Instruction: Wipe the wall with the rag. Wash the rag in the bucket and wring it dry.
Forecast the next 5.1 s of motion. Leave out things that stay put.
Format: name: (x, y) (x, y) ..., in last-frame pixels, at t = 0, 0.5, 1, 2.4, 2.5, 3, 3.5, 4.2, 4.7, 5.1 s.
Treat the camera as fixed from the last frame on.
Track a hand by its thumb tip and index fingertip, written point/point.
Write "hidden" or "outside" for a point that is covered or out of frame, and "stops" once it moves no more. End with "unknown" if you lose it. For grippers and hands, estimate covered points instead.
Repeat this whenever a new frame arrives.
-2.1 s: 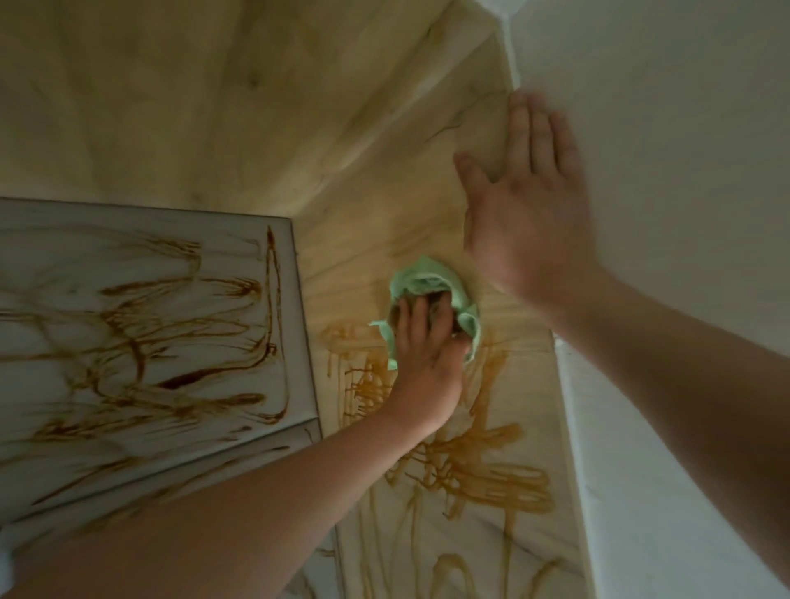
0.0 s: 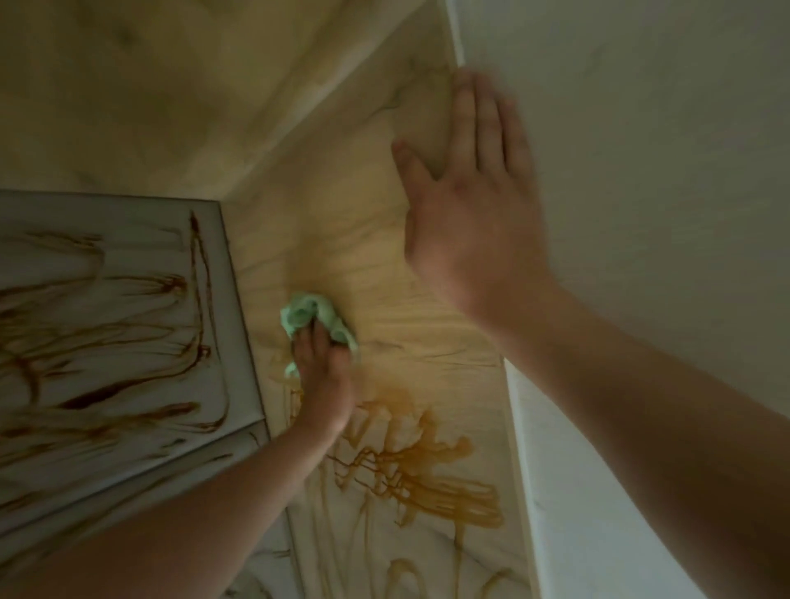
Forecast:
green rag: (315, 325) (281, 323) (387, 383) (257, 368) (269, 378) (393, 442) (475, 508) outside hidden hidden
left hand: (334, 330)/(325, 298) (301, 333)/(311, 327) (413, 410)/(403, 368) (264, 360)/(281, 365) (277, 371)/(301, 377) (424, 451)/(403, 405) (486, 523)/(514, 517) unknown
right hand: (433, 183)/(412, 140) (432, 184)/(412, 140) (479, 337)/(496, 259) (471, 376)/(484, 307) (461, 374)/(471, 304) (506, 430)/(476, 336) outside outside unknown

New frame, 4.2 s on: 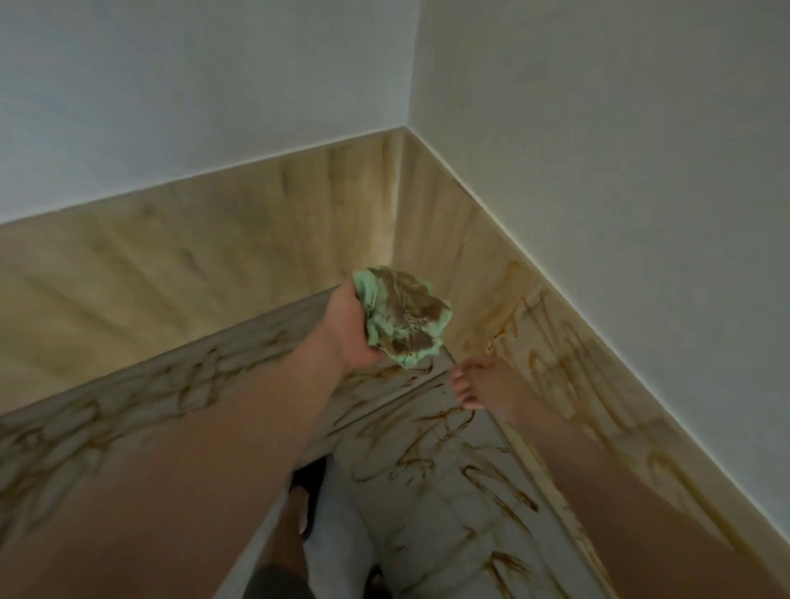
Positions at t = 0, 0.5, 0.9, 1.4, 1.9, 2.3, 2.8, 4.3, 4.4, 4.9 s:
green rag: (402, 316) (229, 477) outside hidden hidden hidden hidden hidden hidden hidden
left hand: (373, 282)/(417, 293) (178, 453)/(234, 447) outside unknown
right hand: (459, 390)/(456, 388) (295, 438)/(286, 440) outside unknown

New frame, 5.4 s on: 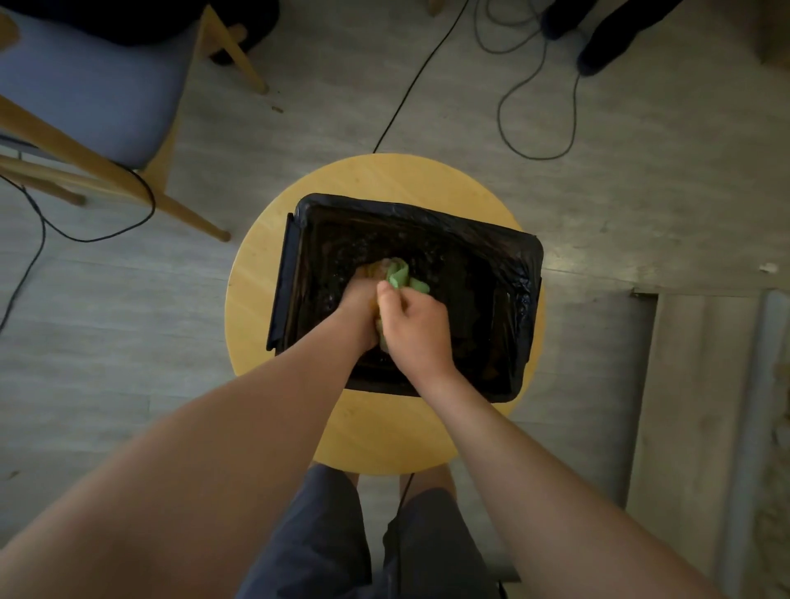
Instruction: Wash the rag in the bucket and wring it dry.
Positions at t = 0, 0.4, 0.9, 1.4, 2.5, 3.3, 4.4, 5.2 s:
green rag: (396, 284) (404, 295) (393, 302) (385, 277) (384, 278) (401, 291) (392, 279) (392, 282)
left hand: (387, 274)/(394, 284) (385, 259)/(384, 270) (375, 297)/(343, 279) (388, 266)/(400, 282) (391, 274)/(399, 287) (390, 318)/(390, 259) (381, 272)/(394, 272) (385, 259)/(407, 274)
right hand: (387, 285)/(393, 329) (441, 256)/(436, 270) (451, 279)/(468, 284) (386, 281)/(377, 310) (385, 273)/(376, 296) (399, 288)/(402, 300) (384, 288)/(388, 321) (399, 279)/(387, 303)

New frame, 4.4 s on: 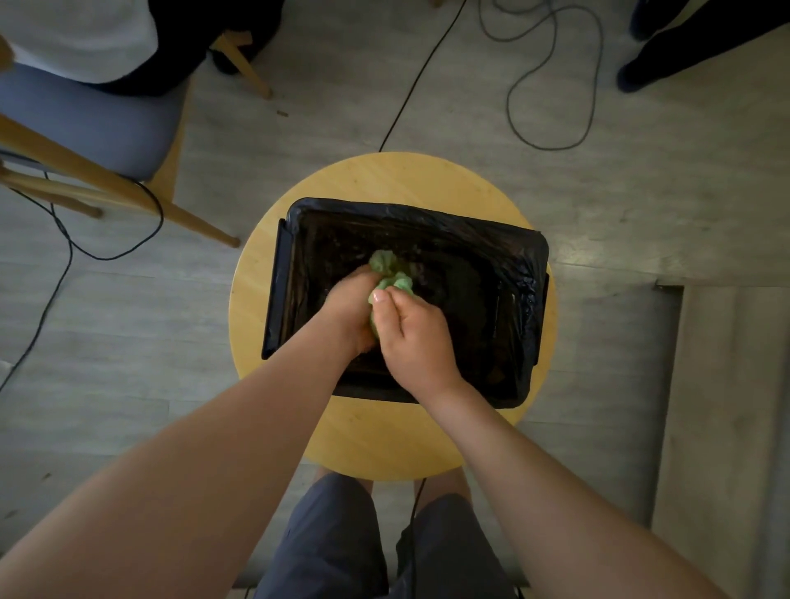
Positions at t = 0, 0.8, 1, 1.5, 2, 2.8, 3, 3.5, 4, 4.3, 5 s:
green rag: (389, 282) (391, 284) (389, 287) (399, 291) (390, 275) (397, 286) (386, 284) (390, 286) (403, 291) (386, 284) (391, 299)
left hand: (380, 275)/(393, 274) (383, 262)/(407, 276) (385, 276)/(397, 285) (365, 280)/(377, 276) (390, 283)/(399, 298) (375, 272)/(368, 264) (385, 264)/(404, 280) (380, 280)/(397, 284) (354, 275)/(363, 276) (390, 263)/(403, 283) (374, 279)/(383, 285)
right hand: (379, 292)/(384, 326) (398, 281)/(387, 306) (374, 289)/(379, 332) (441, 267)/(456, 268) (380, 289)/(377, 315) (407, 270)/(411, 282) (381, 274)/(376, 293) (401, 264)/(413, 258) (442, 276)/(451, 274) (391, 283)/(379, 302) (426, 271)/(438, 267)

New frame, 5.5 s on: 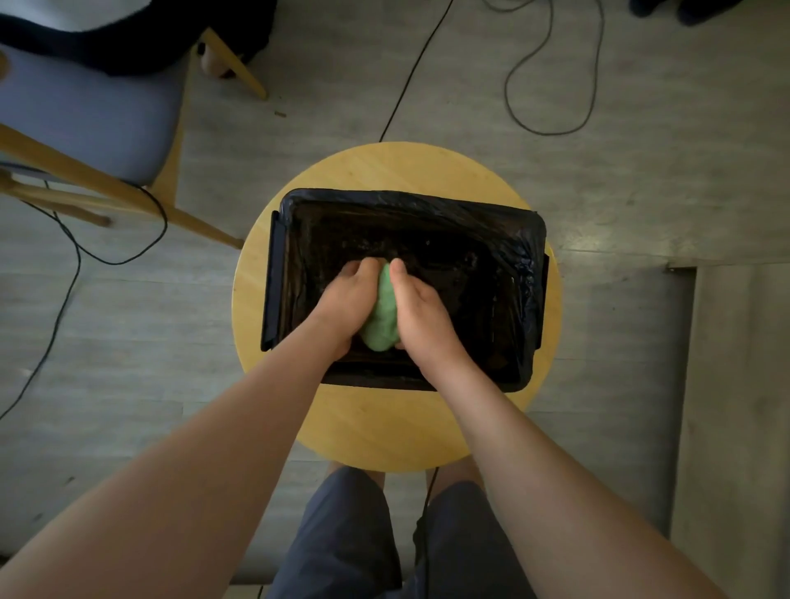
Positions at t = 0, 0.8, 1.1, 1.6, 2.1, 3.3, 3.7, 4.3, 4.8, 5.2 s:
green rag: (383, 309) (400, 300) (401, 306) (403, 300) (401, 296) (417, 303) (398, 311) (414, 298) (419, 304) (405, 282)
left hand: (377, 259)/(385, 267) (376, 264)/(387, 266) (398, 256)/(415, 269) (380, 252)/(390, 273) (383, 268)/(395, 272) (390, 305)/(394, 284) (423, 290)/(417, 304) (400, 311)/(390, 307) (410, 316)/(415, 273) (400, 284)/(401, 303)
right hand: (393, 264)/(368, 290) (430, 257)/(401, 286) (407, 256)/(409, 272) (405, 250)/(409, 266) (413, 315)/(419, 296) (410, 337)/(424, 331) (418, 305)/(420, 291) (416, 310)/(431, 313) (412, 330)/(411, 303) (446, 303)/(421, 272)

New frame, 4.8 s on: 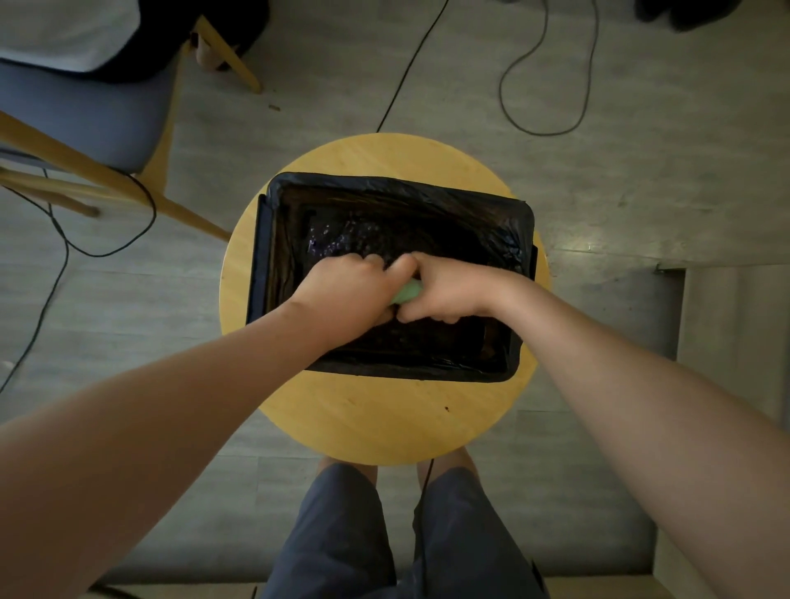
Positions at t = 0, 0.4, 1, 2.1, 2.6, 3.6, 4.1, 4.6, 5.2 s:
green rag: (406, 291) (393, 269) (377, 276) (404, 292) (407, 293) (395, 314) (402, 283) (418, 291) (426, 303)
left hand: (397, 303)/(403, 260) (388, 271)/(388, 290) (382, 257)/(382, 296) (388, 292)/(382, 281) (408, 301)/(406, 263) (429, 310)/(402, 325) (396, 290)/(380, 287) (392, 267)/(390, 263) (394, 250)/(390, 243)
right hand: (399, 317)/(399, 291) (434, 291)/(409, 259) (419, 304)/(403, 249) (408, 319)/(425, 318) (405, 324)/(417, 313) (421, 281)/(423, 273) (415, 285)/(424, 292) (422, 310)/(431, 314) (419, 323)/(428, 322)

